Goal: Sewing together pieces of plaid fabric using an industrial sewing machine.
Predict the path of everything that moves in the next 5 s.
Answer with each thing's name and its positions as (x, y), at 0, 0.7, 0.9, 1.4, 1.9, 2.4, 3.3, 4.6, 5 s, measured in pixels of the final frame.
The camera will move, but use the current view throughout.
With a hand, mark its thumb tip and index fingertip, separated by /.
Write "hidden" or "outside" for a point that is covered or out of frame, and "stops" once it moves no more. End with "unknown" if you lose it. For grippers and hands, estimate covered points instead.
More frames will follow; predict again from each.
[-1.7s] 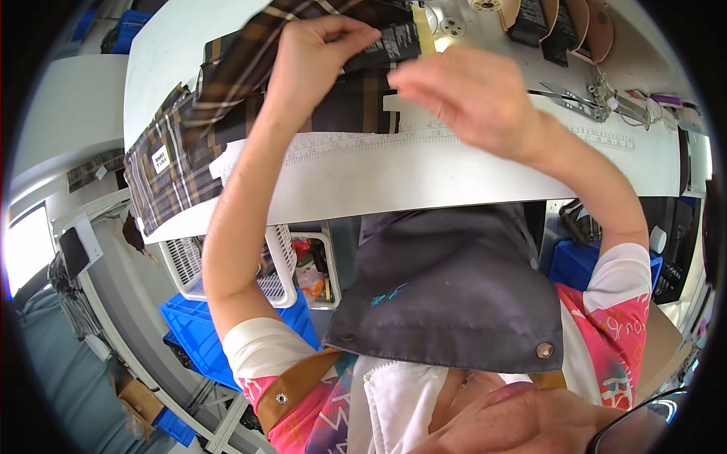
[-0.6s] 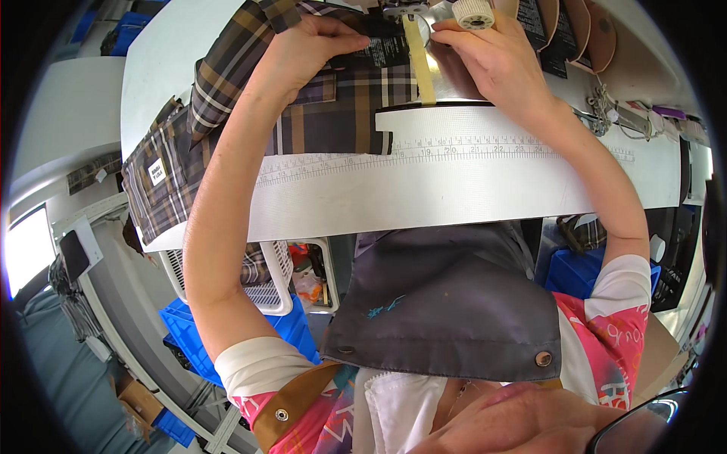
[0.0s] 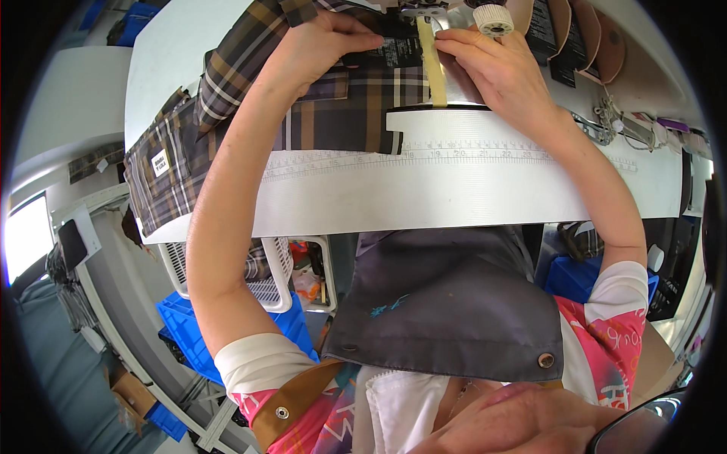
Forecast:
left hand: (376, 41)/(368, 41) (373, 41)/(367, 41) (374, 40)/(369, 40) (376, 40)/(366, 40) (319, 22)/outside (311, 38)/(339, 16) (373, 98)/(393, 84) (374, 115)/(400, 97) (380, 125)/(393, 106)
right hand: (463, 58)/(438, 41) (458, 59)/(438, 38) (460, 62)/(435, 41) (454, 73)/(424, 54) (448, 76)/(421, 55) (448, 75)/(420, 53) (453, 75)/(423, 54) (449, 74)/(420, 53) (442, 78)/(426, 60)

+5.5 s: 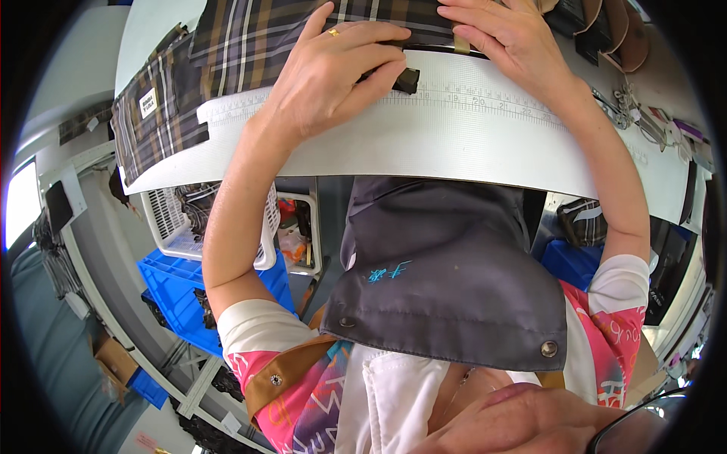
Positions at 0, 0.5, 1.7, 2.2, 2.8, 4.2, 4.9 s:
brown plaid fabric panel with white strip: (309, 25) (313, 24) (313, 14) outside outside (363, 99) (365, 87)
left hand: (391, 64)/(399, 55) (381, 94)/(387, 76) (410, 53)/(426, 39) (408, 15)/(423, 8) outside (413, 21)/(425, 2) (421, 4)/outside
right hand: (456, 35)/(450, 10) (455, 34)/(450, 12) (467, 33)/(441, 11) (474, 29)/(450, 11) (493, 30)/(478, 7) (479, 30)/(449, 8) (480, 14)/outside

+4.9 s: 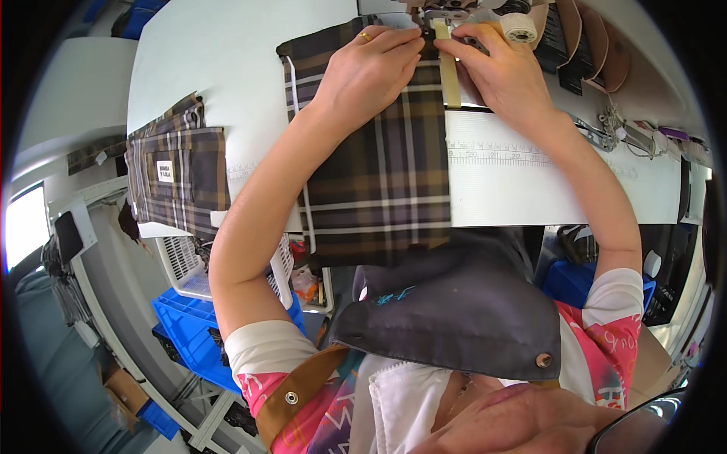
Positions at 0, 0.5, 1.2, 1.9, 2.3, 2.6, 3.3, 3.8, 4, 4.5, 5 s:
brown plaid fabric panel with white strip: (369, 142) (373, 152) (375, 163) (375, 164) (370, 134) (368, 106) (364, 51) (343, 16) (316, 12) (333, 26) (332, 143)
left hand: (415, 57)/(420, 42) (398, 254)/(400, 228) (416, 225)/(428, 226) (414, 155)/(419, 108) (403, 117)/(407, 72) (403, 111)/(416, 84) (401, 108)/(421, 97) (394, 45)/(420, 41) (379, 34)/(398, 23) (301, 14)/(303, 2) (407, 127)/(405, 97)
right hand: (469, 60)/(446, 40) (462, 231)/(442, 225) (475, 234)/(465, 228) (453, 242)/(456, 242) (457, 222)/(460, 220) (453, 193)/(457, 186) (452, 116)/(444, 107) (460, 72)/(438, 53) (458, 52)/(446, 35) (481, 82)/(469, 66) (474, 114)/(446, 97)

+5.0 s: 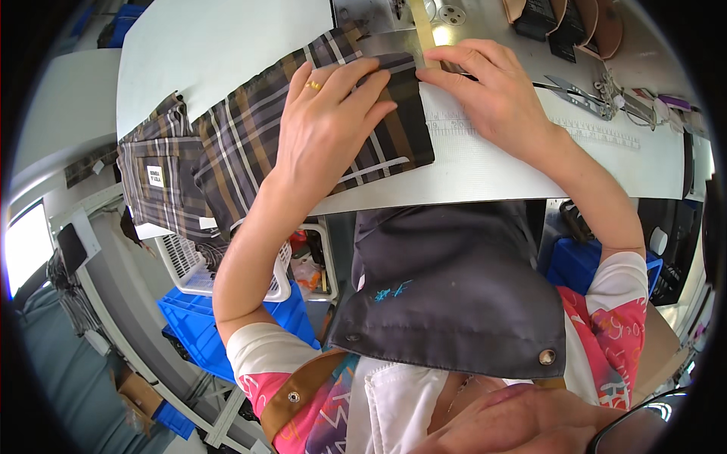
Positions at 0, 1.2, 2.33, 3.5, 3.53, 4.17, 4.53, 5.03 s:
brown plaid fabric panel with white strip: (312, 127) (303, 74) (287, 77) (300, 85) (299, 86) (301, 91) (301, 94) (301, 87)
left hand: (388, 105)/(383, 74) (389, 40)/(393, 20) (376, 73)/(375, 53) (394, 97)/(401, 90) (394, 97)/(401, 90) (396, 95)/(414, 80) (397, 80)/(412, 70) (387, 100)/(408, 92)
right hand: (461, 88)/(429, 71) (449, 35)/(417, 14) (394, 84)/(378, 73) (432, 96)/(406, 101) (432, 97)/(406, 101) (437, 65)/(420, 91) (438, 66)/(426, 92) (431, 90)/(426, 113)

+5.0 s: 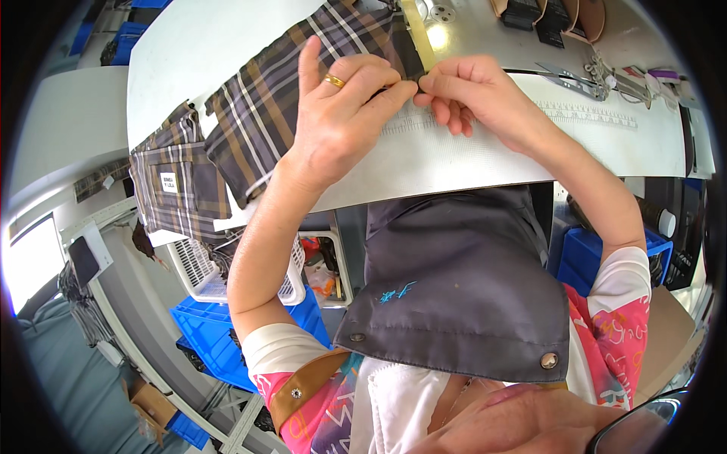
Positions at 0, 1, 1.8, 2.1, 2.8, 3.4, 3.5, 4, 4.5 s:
brown plaid fabric panel with white strip: (304, 91) (301, 67) (287, 43) (287, 42) (280, 28) (275, 20) (273, 20) (271, 21) (284, 70)
left hand: (386, 98)/(404, 88) (386, 79)/(400, 67) (371, 50)/(387, 36) (368, 46)/(388, 33) (363, 26)/(384, 17) (358, 17)/(382, 9) (359, 17)/(381, 8) (364, 17)/(384, 9) (323, 77)/(313, 34)
right hand: (425, 84)/(423, 107) (443, 47)/(411, 37) (435, 41)/(416, 30) (432, 41)/(415, 35) (426, 45)/(414, 16) (423, 31)/(417, 9) (423, 28)/(412, 8) (429, 28)/(416, 10) (437, 15)/(431, 1)

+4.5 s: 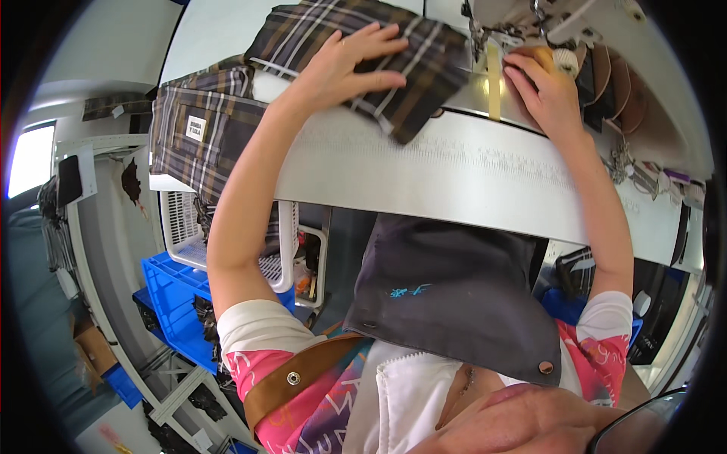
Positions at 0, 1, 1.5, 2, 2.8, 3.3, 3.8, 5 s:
brown plaid fabric panel with white strip: (361, 62) (410, 145) (413, 144) (417, 144) (402, 125) (406, 127) (412, 135) (438, 175)
left hand: (396, 85)/(399, 41) (470, 152)/(466, 132) (475, 144)/(464, 139) (479, 148)/(464, 141) (483, 154)/(477, 148) (484, 155)/(475, 149) (443, 121)/(436, 118) (422, 123)/(427, 103)
right hand: (511, 70)/(510, 56) (482, 139)/(474, 128) (482, 130)/(480, 145) (481, 133)/(475, 140) (495, 136)/(486, 138) (499, 137)/(494, 130) (472, 139)/(471, 107) (510, 148)/(508, 141)

